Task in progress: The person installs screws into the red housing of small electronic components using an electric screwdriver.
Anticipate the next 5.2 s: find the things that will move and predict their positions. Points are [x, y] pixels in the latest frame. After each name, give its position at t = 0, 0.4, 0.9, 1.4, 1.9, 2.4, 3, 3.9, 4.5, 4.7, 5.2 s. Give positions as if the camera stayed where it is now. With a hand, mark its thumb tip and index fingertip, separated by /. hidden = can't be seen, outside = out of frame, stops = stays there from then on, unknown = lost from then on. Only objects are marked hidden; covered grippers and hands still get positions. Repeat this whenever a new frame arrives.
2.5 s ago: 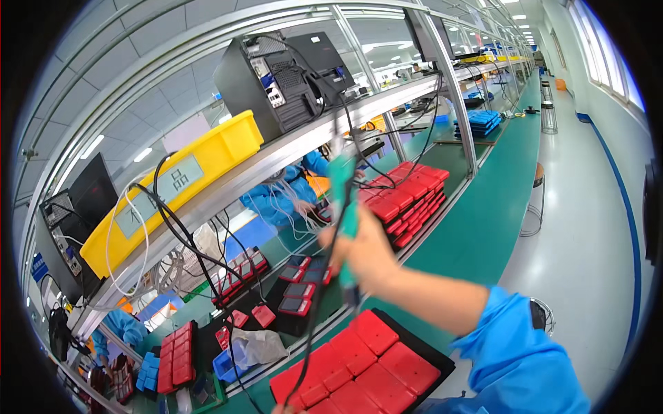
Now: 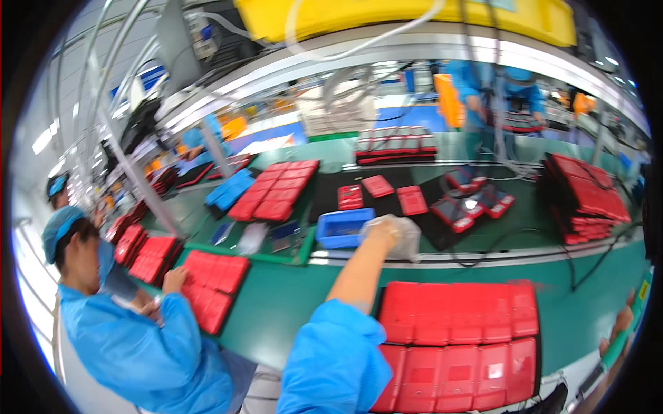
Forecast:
green electric screwdriver: [620, 339] [599, 304] [597, 303] [614, 292] [604, 254] [604, 261] [593, 265] [594, 271] stops
handful of small screws: hidden hidden hidden hidden hidden hidden hidden [464, 317] [469, 314] [471, 316] [477, 321]
left hand: [395, 235]/[395, 234] [394, 245]/[384, 234] [383, 235]/[378, 231] [374, 221]/[377, 224] [375, 229]/[379, 232] [362, 234]/[370, 233] [423, 267]/[433, 264] [475, 297]/[484, 300] [477, 295]/[482, 303] [482, 305]/[486, 313] [484, 302]/[494, 314]

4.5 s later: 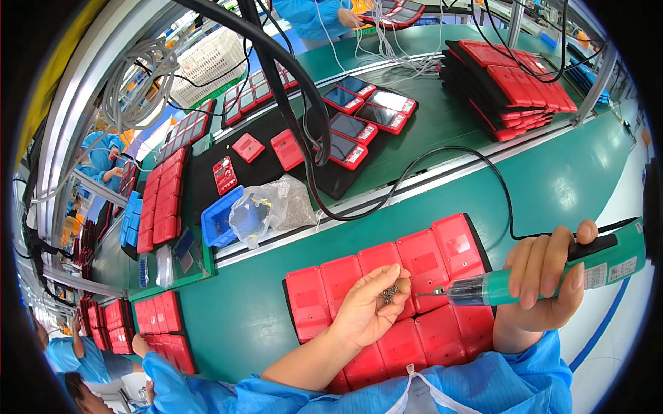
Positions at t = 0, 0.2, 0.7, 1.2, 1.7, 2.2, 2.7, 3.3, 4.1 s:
green electric screwdriver: [557, 274] [558, 265] [559, 266] [559, 267] [560, 267] [565, 277] [559, 284] [558, 298] [561, 295]
handful of small screws: [390, 294] [393, 295] [403, 298] [392, 306] hidden hidden hidden hidden hidden
left hand: [393, 267]/[404, 275] [402, 279]/[411, 287] [404, 273]/[424, 283] [404, 277]/[421, 278] [399, 280]/[407, 293] [434, 323]/[417, 313] [433, 321]/[421, 313] [437, 325]/[428, 315] [437, 328]/[424, 316]

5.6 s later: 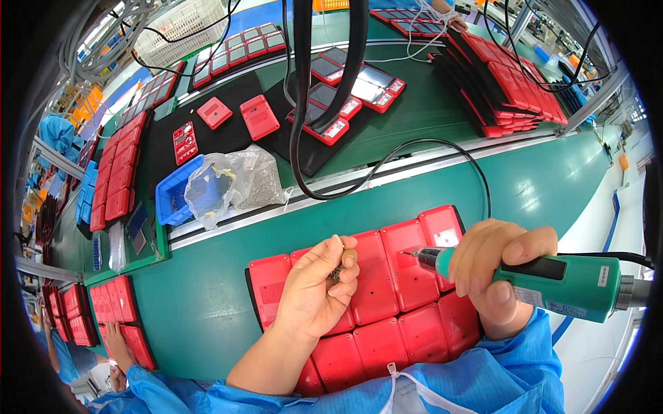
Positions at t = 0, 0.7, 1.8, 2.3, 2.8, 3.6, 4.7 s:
green electric screwdriver: [523, 277] [510, 280] [572, 355] [549, 365] [539, 373] [473, 301] [497, 346]
handful of small screws: [335, 275] [332, 275] [352, 316] [355, 317] [355, 331] [337, 349] [327, 343]
left hand: [331, 236]/[350, 242] [324, 235]/[344, 246] [348, 279]/[370, 289] [353, 278]/[370, 296] [351, 289]/[375, 296] [332, 318]/[346, 319] [316, 308]/[338, 319]
right hand: [484, 289]/[518, 251] [455, 295]/[487, 258] [552, 363]/[592, 304] [518, 382]/[564, 332] [524, 393]/[564, 335] [410, 294]/[434, 271] [472, 359]/[513, 288]

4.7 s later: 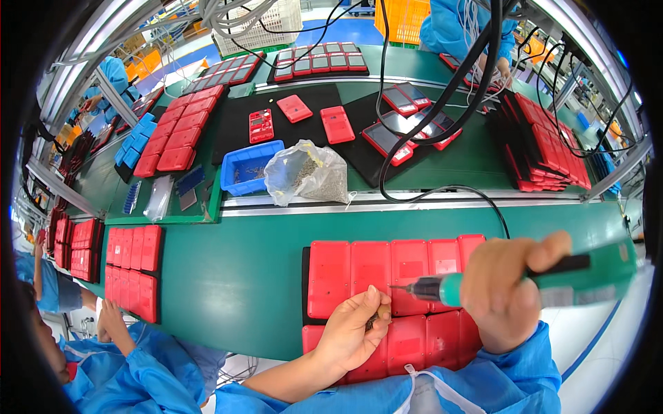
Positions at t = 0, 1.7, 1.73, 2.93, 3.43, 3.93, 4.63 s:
green electric screwdriver: [530, 283] [468, 269] [465, 268] [452, 256] [431, 231] [474, 261] [489, 329]
handful of small screws: [371, 321] [308, 324] [308, 322] [311, 315] [307, 308] [309, 309] [325, 315]
left hand: [370, 287]/[387, 301] [297, 297]/[314, 284] [295, 296]/[312, 282] [302, 292]/[313, 283] [297, 285]/[313, 272] [296, 284]/[312, 286] [319, 287]/[332, 291]
right hand: [518, 288]/[538, 248] [412, 271]/[429, 241] [410, 270]/[427, 241] [403, 260]/[419, 229] [375, 232]/[386, 216] [453, 258]/[479, 210] [500, 356]/[523, 299]

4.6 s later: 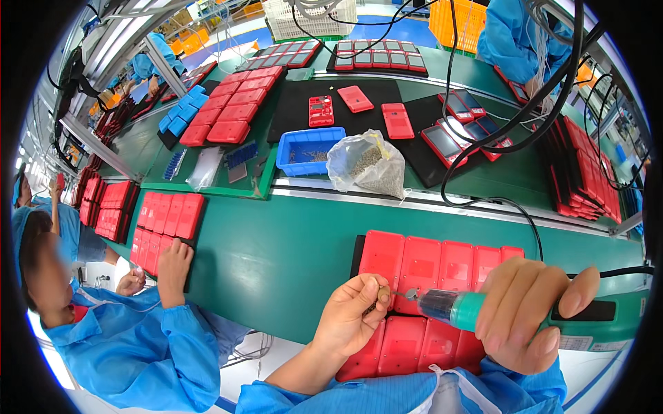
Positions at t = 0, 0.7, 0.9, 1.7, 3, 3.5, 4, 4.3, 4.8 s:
green electric screwdriver: [544, 321] [518, 345] [514, 347] [448, 250] [414, 198] [458, 386] outside outside outside
handful of small screws: [371, 306] [375, 314] [372, 315] [328, 316] [327, 316] [332, 334] [333, 350] [334, 357] [343, 372]
left hand: [369, 278]/[381, 283] [374, 280]/[390, 296] [371, 282]/[391, 296] [322, 294]/[338, 287] [324, 293]/[332, 286] [327, 306]/[341, 311] [329, 320]/[347, 328] [331, 328]/[348, 336] [343, 344]/[361, 352]
right hand: [552, 343]/[569, 298] [513, 381]/[536, 330] [504, 384]/[533, 333] [403, 246]/[416, 221] [361, 213]/[370, 195] [437, 412]/[469, 356] outside/[450, 408] outside outside

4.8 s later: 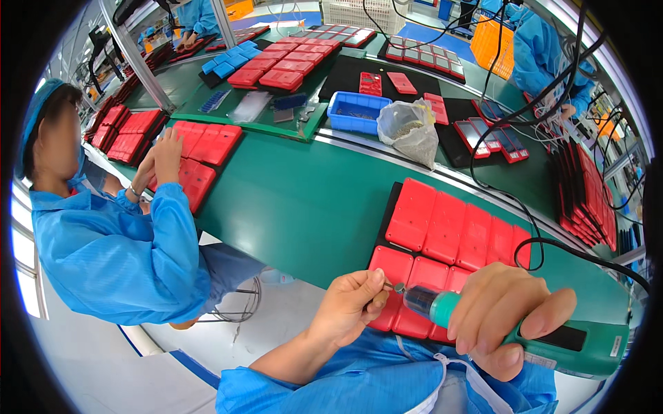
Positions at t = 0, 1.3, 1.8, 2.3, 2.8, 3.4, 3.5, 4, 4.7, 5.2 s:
green electric screwdriver: [526, 331] [458, 290] [439, 231] [527, 300] [566, 327] [574, 332] [573, 336] [572, 313] [565, 282] [549, 325]
handful of small screws: [368, 305] hidden hidden [338, 318] [379, 316] hidden hidden hidden hidden [351, 303]
left hand: [375, 271]/[390, 284] [342, 294]/[361, 303] [359, 295]/[371, 304] [338, 290]/[355, 291] [389, 288]/[403, 284] [414, 273]/[414, 298] [422, 275]/[412, 303] [444, 302]/[438, 310] [452, 332]/[439, 323] [352, 278]/[368, 268]
right hand: [507, 364]/[535, 316] [405, 291]/[431, 264] [378, 241]/[388, 226] [513, 297]/[537, 258] [572, 332]/[582, 302] [577, 341]/[586, 312] [584, 340]/[588, 314] [573, 302]/[575, 284] [554, 283]/[555, 253] [526, 324]/[552, 300]

